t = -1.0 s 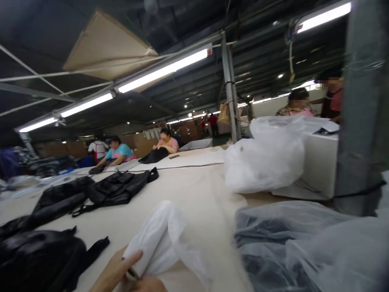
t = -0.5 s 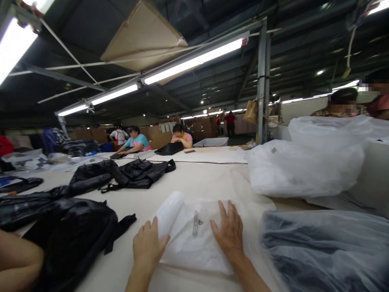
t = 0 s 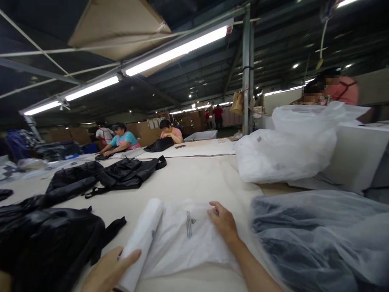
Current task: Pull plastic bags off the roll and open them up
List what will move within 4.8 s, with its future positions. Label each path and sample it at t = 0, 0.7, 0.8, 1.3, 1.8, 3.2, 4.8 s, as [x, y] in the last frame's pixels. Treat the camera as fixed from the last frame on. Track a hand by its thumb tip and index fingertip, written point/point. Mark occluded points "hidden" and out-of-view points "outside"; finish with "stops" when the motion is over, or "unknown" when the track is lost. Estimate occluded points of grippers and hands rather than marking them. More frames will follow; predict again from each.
roll of white plastic bags: [148, 226] [134, 241] stops
translucent printed plastic bags: [191, 238] [200, 240] [205, 245] [202, 250] [201, 250] [189, 251] [188, 243]
right hand: [211, 211]/[209, 204] [216, 200]/[213, 205] [213, 205]/[212, 208] [205, 220]/[203, 224] [215, 206]/[209, 210] [209, 204]/[208, 209] [203, 204]/[203, 208]

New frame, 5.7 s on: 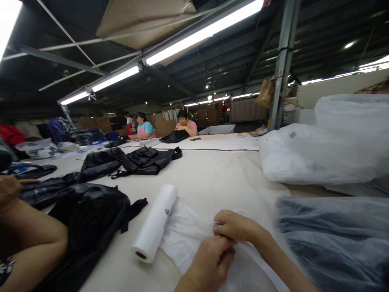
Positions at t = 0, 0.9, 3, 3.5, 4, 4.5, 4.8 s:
translucent printed plastic bags: [222, 255] [219, 245] [235, 251] [220, 244] [225, 245] [301, 244] [228, 249]
left hand: [229, 257]/[240, 254] [188, 211]/[192, 201] [216, 209]/[220, 209] [198, 206]/[201, 209] [195, 205]/[197, 208] [196, 202]/[198, 205] [195, 202]/[197, 196]
right hand: [218, 232]/[223, 235] [217, 211]/[226, 221] [238, 226]/[233, 220] [235, 219]/[233, 217] [224, 213]/[230, 218] [262, 207]/[262, 210] [220, 238]/[208, 226]

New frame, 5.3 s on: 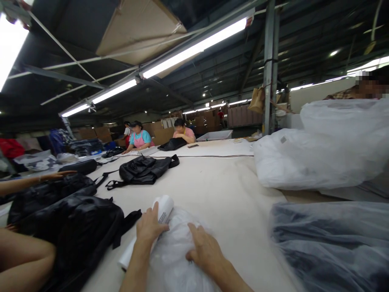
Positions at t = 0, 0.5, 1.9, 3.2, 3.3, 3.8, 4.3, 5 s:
roll of white plastic bags: [148, 230] [132, 222] [128, 247] [130, 242] stops
translucent printed plastic bags: [182, 260] [185, 261] [278, 269] [237, 291] outside outside outside outside
left hand: [165, 224]/[157, 203] [138, 231]/[132, 216] [125, 251]/[123, 252] unknown
right hand: [193, 255]/[190, 224] [200, 233]/[195, 234] [275, 226]/[270, 227] [217, 272]/[205, 259] outside/[208, 287] outside [276, 289]/[272, 273] [258, 291]/outside

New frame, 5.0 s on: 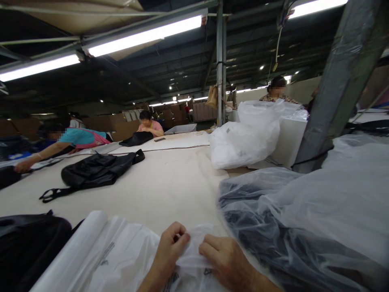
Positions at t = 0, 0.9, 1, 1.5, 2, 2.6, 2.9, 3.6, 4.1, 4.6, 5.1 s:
translucent printed plastic bags: [201, 264] [199, 260] [199, 261] [227, 258] [239, 276] [240, 261] [246, 255] [251, 282] [247, 281] [262, 287] [197, 288]
left hand: [189, 235]/[185, 242] [175, 222]/[167, 236] [167, 217]/[160, 231] [129, 213]/[129, 222] [185, 253]/[188, 240] [176, 228]/[182, 236] [175, 226]/[176, 239] [184, 264]/[191, 261] [177, 243]/[176, 251] [170, 242]/[173, 234] [172, 266]/[175, 256]
right hand: [204, 252]/[205, 262] [216, 249]/[207, 248] [215, 234]/[209, 227] [214, 233]/[223, 240] [235, 269]/[225, 258] [230, 201]/[218, 213] [240, 192]/[238, 207] [225, 244]/[220, 249] [224, 256]/[228, 268] [232, 271]/[255, 280] [200, 277]/[184, 232]

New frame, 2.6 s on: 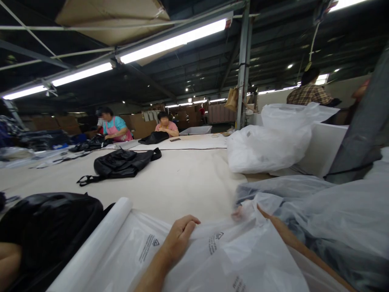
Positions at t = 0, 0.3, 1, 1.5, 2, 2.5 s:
translucent printed plastic bags: [261, 260] [268, 255] [271, 283] [269, 278] [286, 281] [215, 277]
left hand: [194, 221]/[199, 229] [192, 220]/[193, 232] [202, 254]/[209, 253] [194, 235]/[193, 242] [189, 232]/[191, 226] [194, 251]/[195, 244]
right hand: [252, 202]/[238, 212] [264, 193]/[260, 208] [244, 243]/[239, 247] [244, 252]/[248, 263] [256, 261]/[279, 275] [218, 267]/[202, 225]

